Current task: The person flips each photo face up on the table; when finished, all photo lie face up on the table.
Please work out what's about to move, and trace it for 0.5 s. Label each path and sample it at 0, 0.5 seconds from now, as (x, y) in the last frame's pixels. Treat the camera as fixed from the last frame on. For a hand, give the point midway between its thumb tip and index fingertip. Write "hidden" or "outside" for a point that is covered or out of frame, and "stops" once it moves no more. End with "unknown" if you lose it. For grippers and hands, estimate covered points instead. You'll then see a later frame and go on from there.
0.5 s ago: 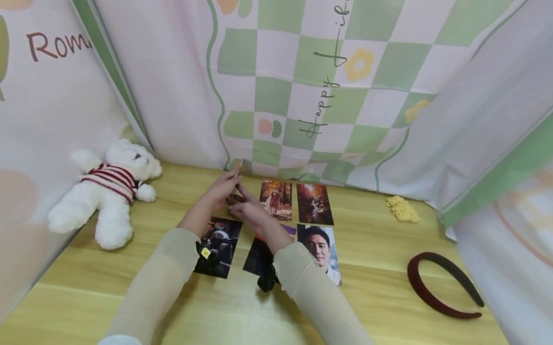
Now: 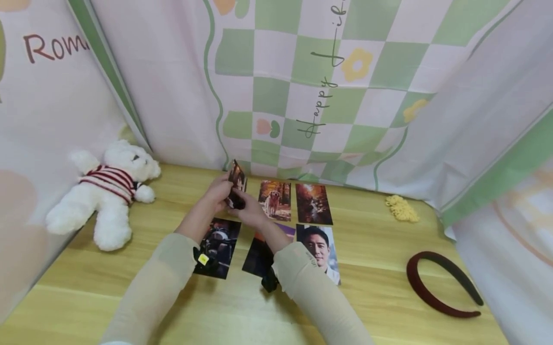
left hand: (247, 176) (236, 188)

